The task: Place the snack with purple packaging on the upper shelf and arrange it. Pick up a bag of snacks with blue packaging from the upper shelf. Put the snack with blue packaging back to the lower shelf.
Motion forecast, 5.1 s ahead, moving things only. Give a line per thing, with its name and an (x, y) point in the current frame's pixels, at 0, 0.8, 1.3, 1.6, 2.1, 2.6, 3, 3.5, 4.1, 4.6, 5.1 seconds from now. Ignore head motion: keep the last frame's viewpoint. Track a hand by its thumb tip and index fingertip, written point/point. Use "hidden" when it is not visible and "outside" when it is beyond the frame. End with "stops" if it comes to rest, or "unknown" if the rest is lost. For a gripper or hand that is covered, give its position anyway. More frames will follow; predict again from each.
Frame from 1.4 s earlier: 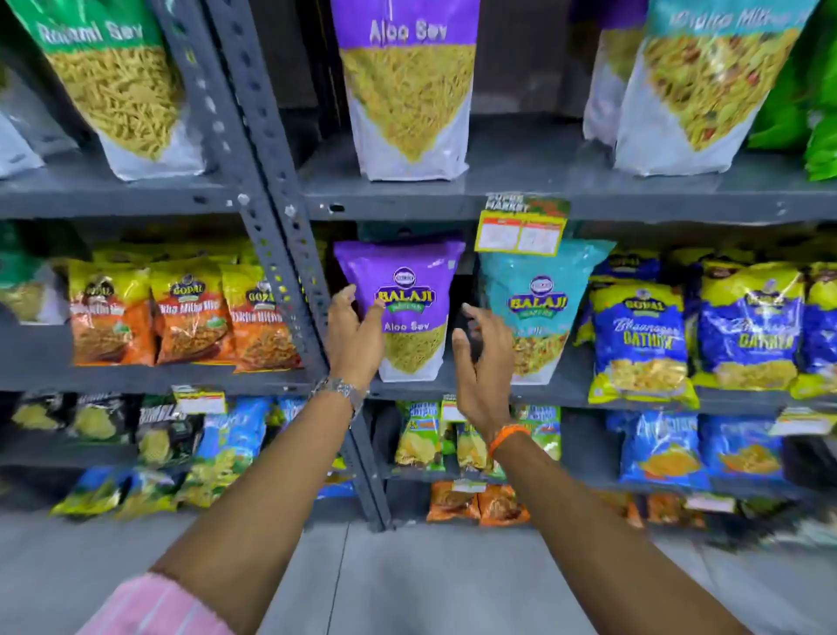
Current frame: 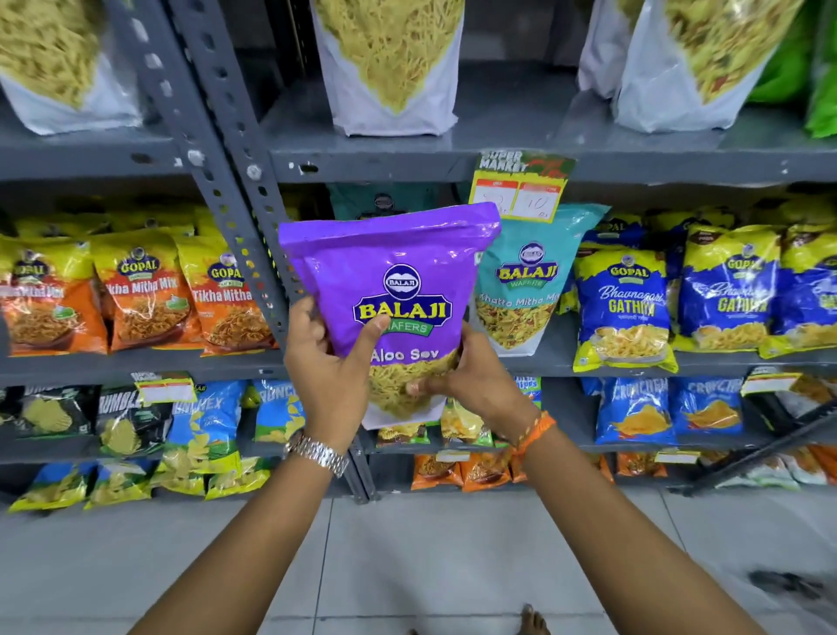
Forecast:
purple Balaji Aloo Sev bag: (395, 314) outside outside outside stops
teal-blue Balaji Khatta Mitha bag: (704, 33) (704, 33) (704, 33) (704, 33) outside outside outside (467, 163) (392, 308) (386, 282) (385, 280)
left hand: (382, 317)/(338, 296) outside outside outside (762, 108)/(667, 64) (755, 90)/(679, 51) (826, 123)/(717, 50) (506, 303)/(428, 221) (400, 377)/(352, 342) (392, 343)/(351, 319) (382, 347)/(344, 309)
right hand: (412, 394)/(419, 331) (602, 16)/outside (581, 35)/outside (640, 10)/outside outside outside outside (550, 121)/(560, 89) (406, 300)/(417, 285) (401, 277)/(409, 265) (412, 288)/(426, 272)

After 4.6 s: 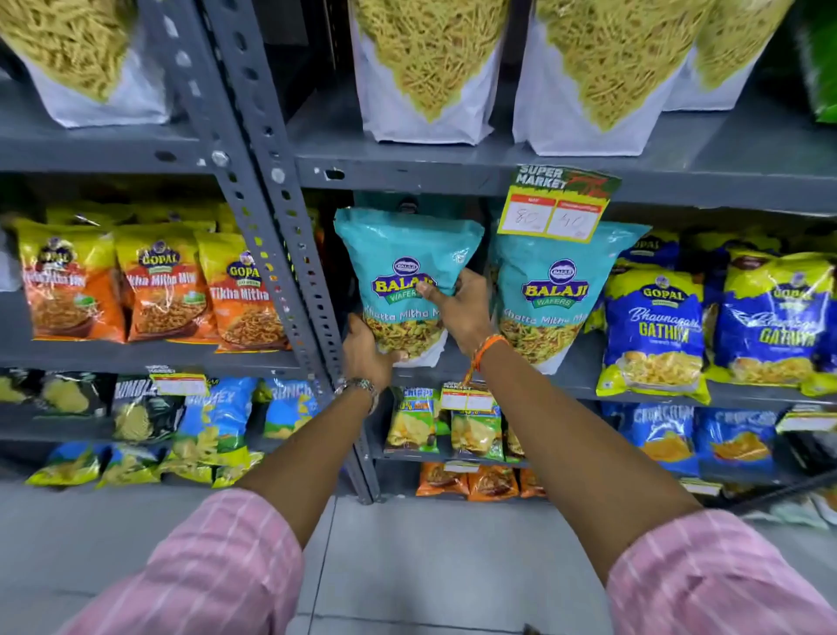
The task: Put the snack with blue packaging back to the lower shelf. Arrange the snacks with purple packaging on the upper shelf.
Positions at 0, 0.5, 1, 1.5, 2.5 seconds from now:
purple Balaji Aloo Sev bag: (604, 33) (604, 33) (604, 33) (562, 19) (676, 14)
teal-blue Balaji Khatta Mitha bag: (405, 291) (405, 289) (427, 281) stops
left hand: (408, 354)/(367, 327) (397, 358)/(361, 317) (469, 165)/(435, 101) (622, 109)/(521, 42) (802, 106)/(701, 61)
right hand: (422, 289)/(431, 277) (433, 301)/(449, 285) (746, 52)/(816, 17) outside outside

